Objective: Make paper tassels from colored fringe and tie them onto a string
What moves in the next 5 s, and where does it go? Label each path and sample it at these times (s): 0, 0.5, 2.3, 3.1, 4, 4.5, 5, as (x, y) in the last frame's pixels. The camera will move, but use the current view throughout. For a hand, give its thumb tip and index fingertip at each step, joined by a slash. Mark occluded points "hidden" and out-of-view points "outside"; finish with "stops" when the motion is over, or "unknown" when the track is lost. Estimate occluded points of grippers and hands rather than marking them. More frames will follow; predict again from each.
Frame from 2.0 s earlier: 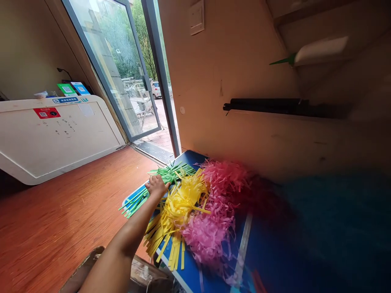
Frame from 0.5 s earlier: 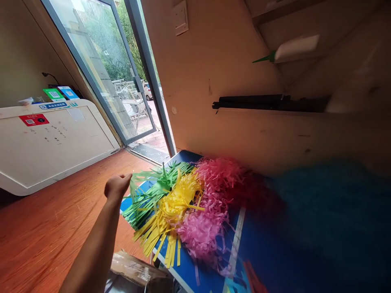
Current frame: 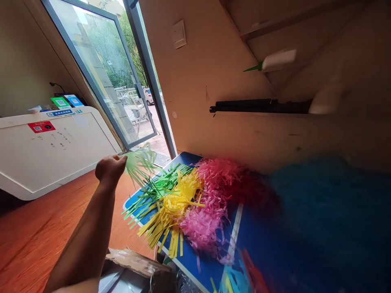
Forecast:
light green fringed paper: (137, 163) (184, 147) (288, 262) (268, 232) (260, 238) (264, 237) (268, 246)
left hand: (124, 158)/(122, 167) (198, 168)/(194, 173) (270, 257)/(277, 254) (238, 206)/(244, 202) (242, 234)/(246, 229) (266, 261)/(276, 252) (267, 263)/(269, 268)

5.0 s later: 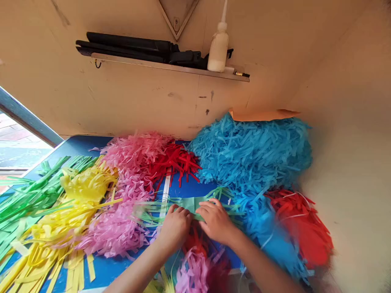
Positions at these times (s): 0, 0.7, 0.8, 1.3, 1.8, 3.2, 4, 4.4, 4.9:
light green fringed paper: (189, 207) (190, 207) (190, 207) (192, 207) (193, 205) (192, 202) (195, 200) (191, 200) (191, 199)
left hand: (189, 221)/(192, 222) (182, 203)/(180, 206) (182, 203)/(180, 207) (183, 202)/(183, 199) (182, 212)/(189, 210) (182, 201)/(180, 206) (186, 202)/(188, 203) (185, 204)/(187, 203) (180, 201)/(181, 203)
right hand: (202, 221)/(196, 215) (200, 203)/(205, 207) (200, 203)/(205, 208) (202, 201)/(206, 196) (205, 213)/(198, 207) (203, 199)/(204, 201) (208, 195)/(207, 194) (197, 202)/(197, 204) (202, 198)/(203, 200)

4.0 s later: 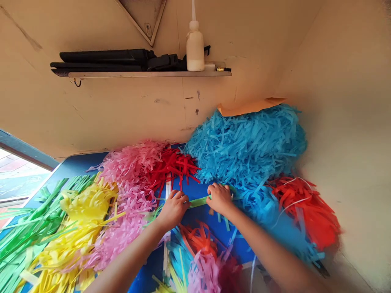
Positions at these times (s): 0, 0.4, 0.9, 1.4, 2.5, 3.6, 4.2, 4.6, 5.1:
light green fringed paper: (197, 202) (194, 203) (193, 202) (193, 202) (192, 202) (198, 201) (191, 200) (218, 238) (217, 250)
left hand: (188, 206)/(191, 207) (188, 208)/(190, 207) (182, 206)/(184, 208) (183, 203)/(182, 206) (189, 203)/(190, 206) (191, 205)/(196, 205) (189, 203)/(190, 206) (195, 216)/(203, 216) (208, 223)/(212, 223)
right hand: (210, 195)/(209, 194) (199, 204)/(200, 206) (204, 199)/(206, 201) (205, 197)/(206, 199) (196, 200)/(197, 203) (205, 196)/(206, 196) (195, 200)/(195, 203) (199, 208)/(197, 219) (215, 222)/(216, 222)

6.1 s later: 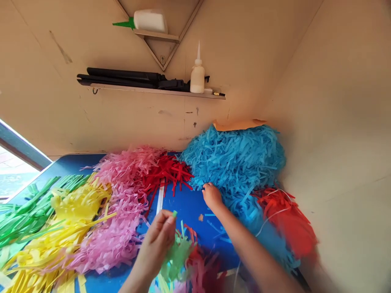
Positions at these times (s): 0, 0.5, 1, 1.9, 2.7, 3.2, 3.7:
light green fringed paper: (177, 251) (180, 261) (182, 269) (194, 239) (199, 237) hidden hidden
white string: (273, 215) (273, 215) (273, 215) (273, 215) (273, 215) (271, 213) (268, 245)
left hand: (172, 212)/(170, 222) (191, 222)/(192, 225) (197, 228)/(200, 233) (203, 230)/(202, 232) (209, 229)/(206, 234) unknown
right hand: (205, 189)/(202, 188) (197, 219)/(198, 215) (201, 227)/(204, 219) (208, 227)/(205, 231) (211, 231)/(207, 233) (281, 186)/(275, 186) (286, 226)/(280, 231)

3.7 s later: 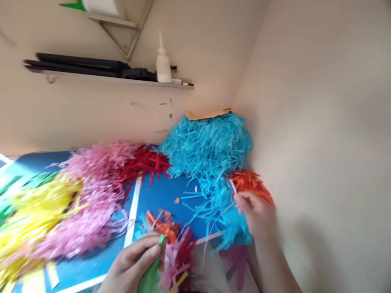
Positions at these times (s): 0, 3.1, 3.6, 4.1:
multicolored paper tassel garland: (172, 248) hidden hidden outside

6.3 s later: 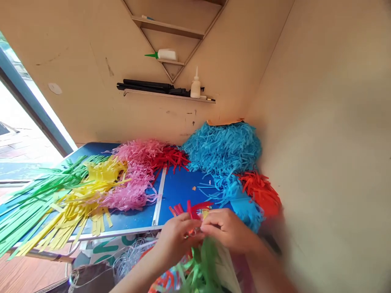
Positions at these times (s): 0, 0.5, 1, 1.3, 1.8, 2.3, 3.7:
light green fringed paper: (203, 267) (185, 260) (192, 266) (187, 259) (187, 264) (185, 268) (185, 278)
white string: hidden (313, 208) (231, 239) hidden hidden hidden hidden
multicolored paper tassel garland: (183, 256) (173, 239) (184, 232) (183, 232) (179, 242) (182, 240) (185, 244)
left hand: (200, 228)/(196, 229) (178, 223)/(179, 226) (198, 241)/(194, 245) (182, 232)/(183, 231) (149, 241)/(159, 239) (158, 243)/(164, 240) (165, 250)/(163, 256)

